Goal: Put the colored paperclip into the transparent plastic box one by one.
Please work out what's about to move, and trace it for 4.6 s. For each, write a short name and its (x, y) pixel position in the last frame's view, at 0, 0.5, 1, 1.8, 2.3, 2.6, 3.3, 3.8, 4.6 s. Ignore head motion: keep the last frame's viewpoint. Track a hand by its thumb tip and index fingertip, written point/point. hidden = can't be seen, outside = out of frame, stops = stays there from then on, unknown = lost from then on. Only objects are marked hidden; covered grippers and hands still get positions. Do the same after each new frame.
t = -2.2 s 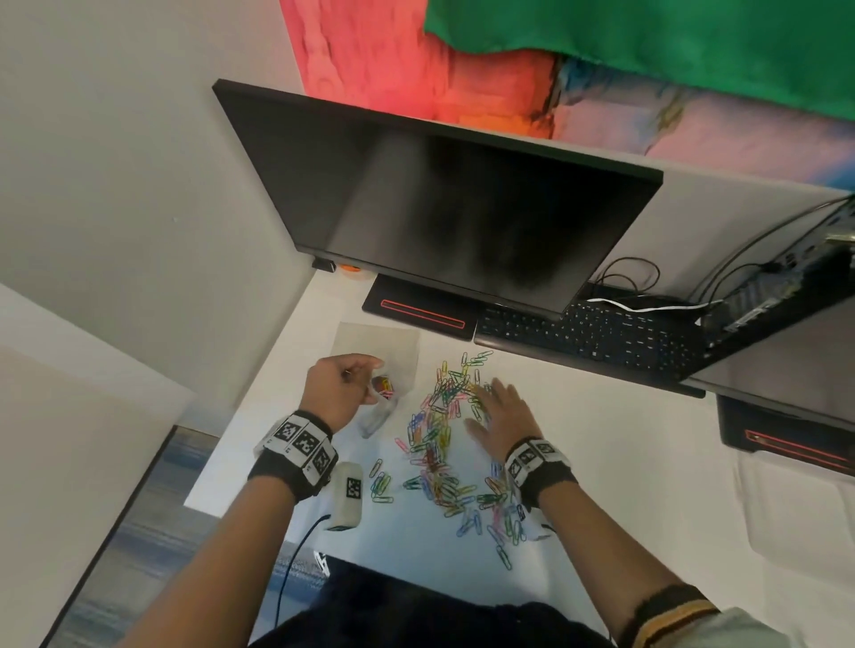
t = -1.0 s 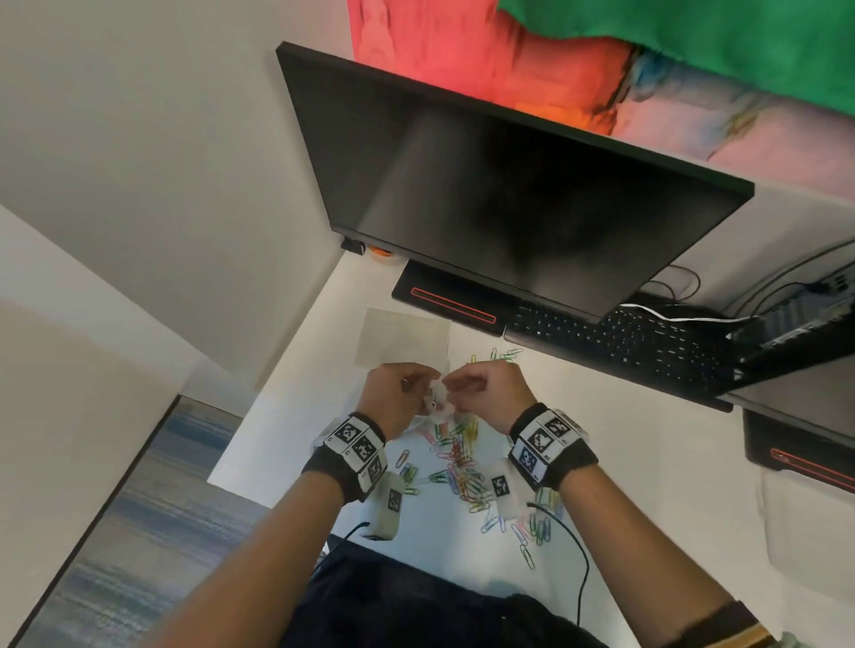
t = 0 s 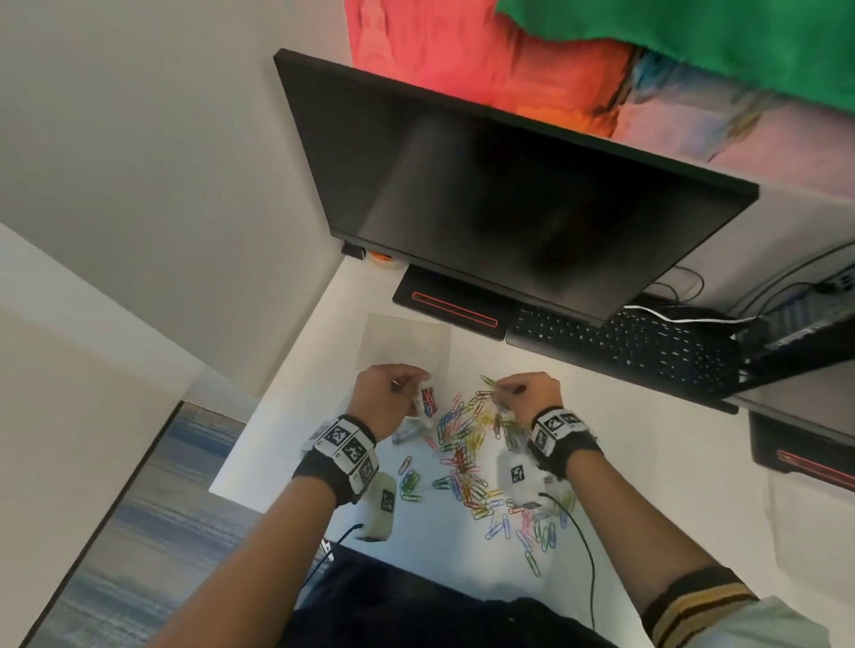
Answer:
small clear plastic bag: (427, 399) (442, 407) (439, 407) (412, 399) (422, 406) (425, 405) (407, 398) (367, 395) (372, 404)
pile of colored paperclips: (472, 461) (472, 461) (472, 461) (499, 467) (474, 474) (474, 474) (474, 474) (474, 474) (505, 464)
left hand: (415, 379)/(427, 375) (435, 386)/(450, 387) (433, 386)/(447, 386) (384, 377)/(399, 376) (402, 387)/(413, 385) (413, 387)/(425, 386) (383, 377)/(399, 374) (345, 373)/(362, 370) (357, 383)/(369, 381)
right hand: (497, 390)/(497, 384) (455, 391)/(448, 388) (451, 404)/(435, 405) (459, 445)/(453, 422) (479, 398)/(474, 383) (440, 396)/(426, 387) (457, 367)/(436, 368) (441, 419)/(425, 393) (407, 478)/(407, 435)

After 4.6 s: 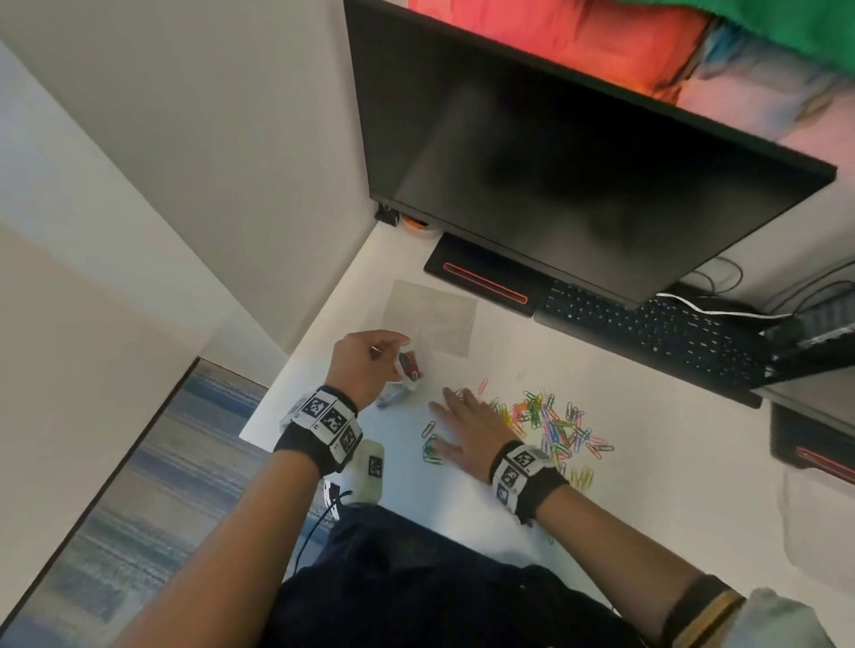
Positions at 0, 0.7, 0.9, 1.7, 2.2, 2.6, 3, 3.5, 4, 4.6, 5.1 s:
small clear plastic bag: (407, 365) (432, 382) (438, 385) (415, 364) (437, 384) (464, 395) (485, 401) (483, 402) (452, 386) (455, 392) (485, 399)
pile of colored paperclips: (545, 428) (555, 443) (532, 441) (532, 441) (560, 437) (522, 448) (522, 448) (522, 448) (522, 448) (539, 463) (570, 481)
left hand: (394, 344)/(405, 342) (421, 363)/(434, 360) (429, 367)/(441, 364) (396, 342)/(409, 341) (419, 370)/(432, 367) (448, 376)/(459, 374) (473, 379)/(490, 381) (478, 385)/(497, 389) (425, 360)/(444, 361) (432, 366)/(451, 366) (469, 377)/(484, 375)
right hand: (432, 441)/(433, 401) (486, 424)/(478, 419) (497, 379)/(498, 372) (451, 372)/(446, 369) (484, 443)/(482, 403) (535, 404)/(534, 401) (525, 392)/(522, 384) (491, 401)/(489, 418) (529, 378)/(537, 363) (514, 443)/(502, 403) (552, 399)/(553, 394)

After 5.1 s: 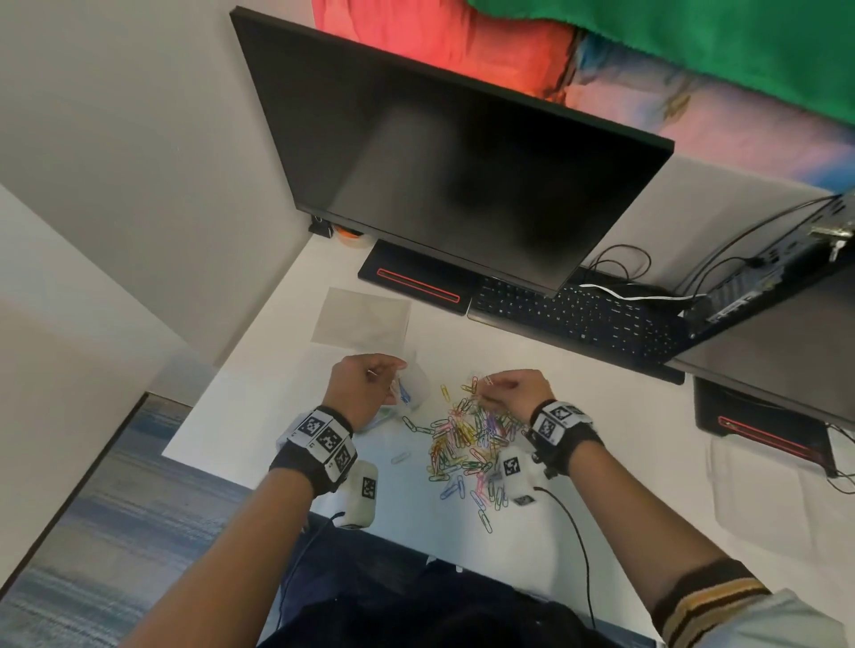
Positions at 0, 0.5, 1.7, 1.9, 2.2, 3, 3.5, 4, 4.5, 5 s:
left hand: (391, 369)/(405, 366) (410, 379)/(423, 376) (403, 372)/(417, 372) (404, 371)/(417, 369) (408, 374)/(422, 373) (408, 371)/(422, 368) (377, 355)/(393, 353) (400, 361)/(414, 358) (410, 370)/(422, 369) (410, 367)/(426, 369)
right hand: (478, 386)/(482, 383) (423, 387)/(419, 378) (478, 421)/(464, 418) (474, 395)/(472, 386) (436, 376)/(433, 366) (432, 379)/(414, 380) (445, 415)/(449, 377) (496, 467)/(481, 436) (479, 375)/(478, 364) (428, 377)/(420, 374)

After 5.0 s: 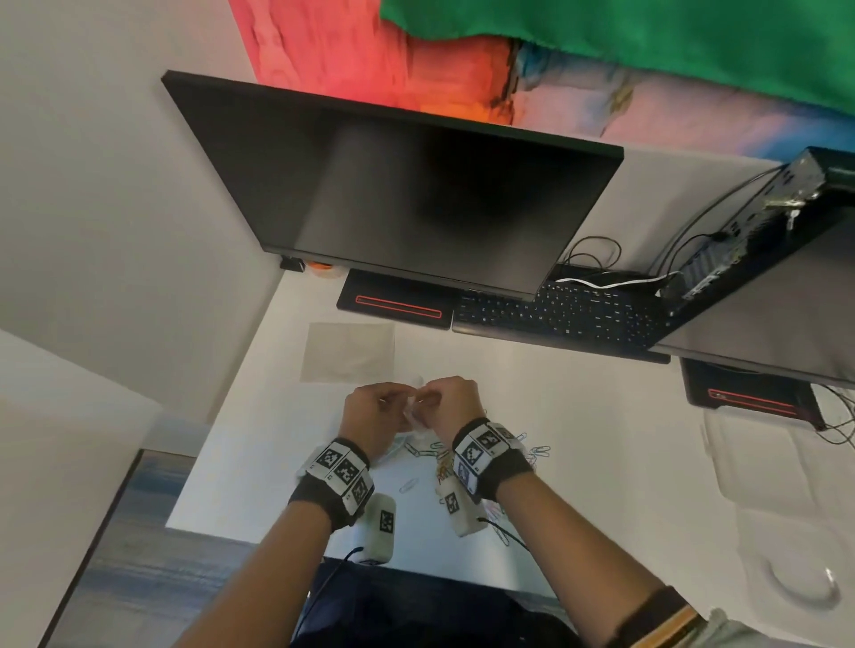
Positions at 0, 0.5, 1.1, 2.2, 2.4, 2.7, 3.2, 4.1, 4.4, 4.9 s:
small clear plastic bag: (413, 412) (396, 404) (385, 406) (405, 417) (408, 420) (408, 421) (402, 414) (392, 422) (403, 429) (411, 427)
pile of colored paperclips: (446, 464) (446, 464) (482, 455) (511, 502) (511, 502) (511, 502) (511, 502) (496, 486) (517, 533) (517, 533)
left hand: (402, 397)/(418, 397) (374, 385)/(390, 383) (363, 389)/(375, 385) (392, 399)/(411, 400) (394, 403)/(411, 404) (397, 399)/(419, 402) (380, 395)/(396, 394) (367, 409)/(380, 404) (379, 414)/(395, 414) (392, 418)/(407, 416)
right hand: (422, 404)/(413, 401) (460, 388)/(446, 380) (465, 493)/(420, 465) (412, 413)/(403, 401) (413, 422)/(411, 415) (414, 410)/(410, 417) (446, 408)/(428, 415) (500, 502)/(467, 471) (496, 455)/(486, 450) (419, 427)/(414, 423)

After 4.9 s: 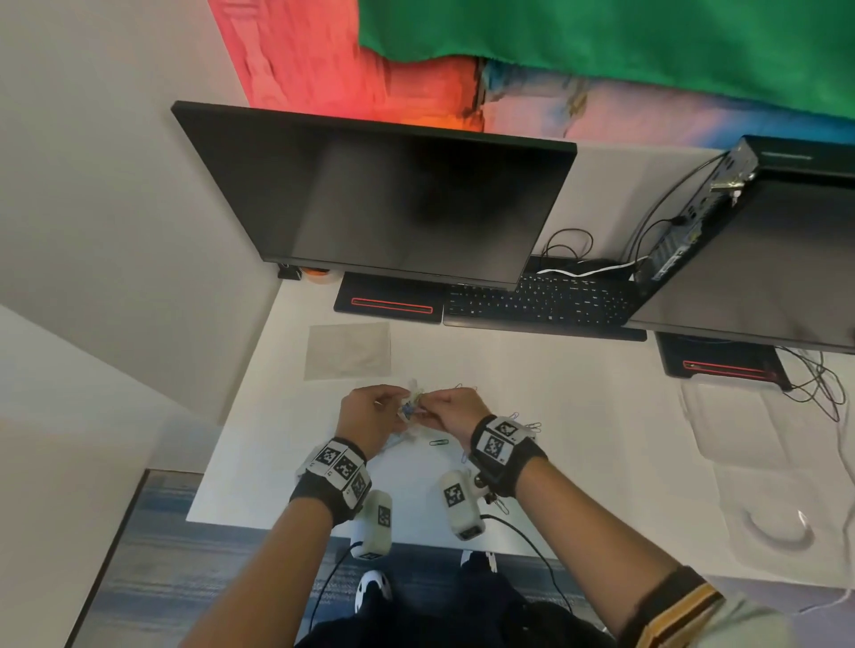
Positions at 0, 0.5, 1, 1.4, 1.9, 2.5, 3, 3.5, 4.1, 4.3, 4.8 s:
pile of colored paperclips: (513, 430) (513, 430) (513, 430) (468, 440) (479, 454) (479, 454) (483, 456) (472, 443) (456, 447) stops
right hand: (417, 407)/(412, 404) (420, 408)/(416, 425) (449, 398)/(440, 383) (461, 462)/(458, 429) (495, 438)/(485, 435) (428, 426)/(412, 418) (500, 466)/(511, 411) (474, 455)/(469, 439) (447, 387)/(444, 383) (415, 402)/(415, 400) (419, 404)/(415, 409)

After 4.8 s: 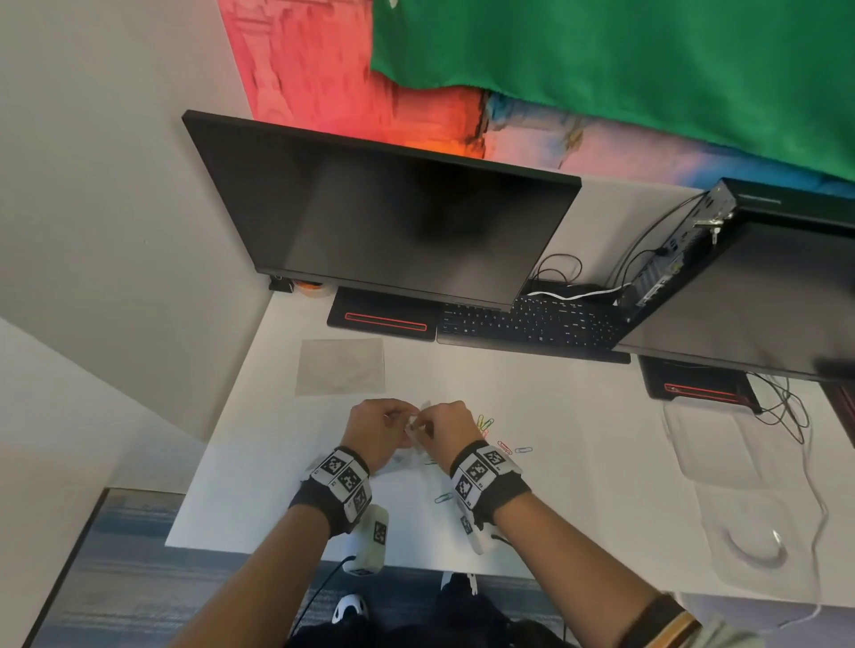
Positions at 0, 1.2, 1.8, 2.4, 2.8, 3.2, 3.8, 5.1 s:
small clear plastic bag: (413, 432) (407, 447) (410, 447) (405, 438) (401, 437) (395, 440) (400, 442) (415, 432)
pile of colored paperclips: (488, 441) (467, 464) (463, 486) (463, 486) (463, 486) (492, 474) (481, 493) hidden
left hand: (403, 416)/(417, 418) (381, 432)/(395, 431) (383, 432)/(402, 429) (393, 423)/(408, 423) (372, 424)/(387, 422) (367, 426)/(380, 424) (372, 430)/(386, 426) (404, 419)/(420, 420)
right hand: (418, 423)/(413, 428) (443, 467)/(444, 432) (476, 431)/(481, 441) (410, 428)/(414, 450) (474, 428)/(499, 417) (423, 494)/(418, 453) (500, 487)/(478, 470) (426, 431)/(409, 432)

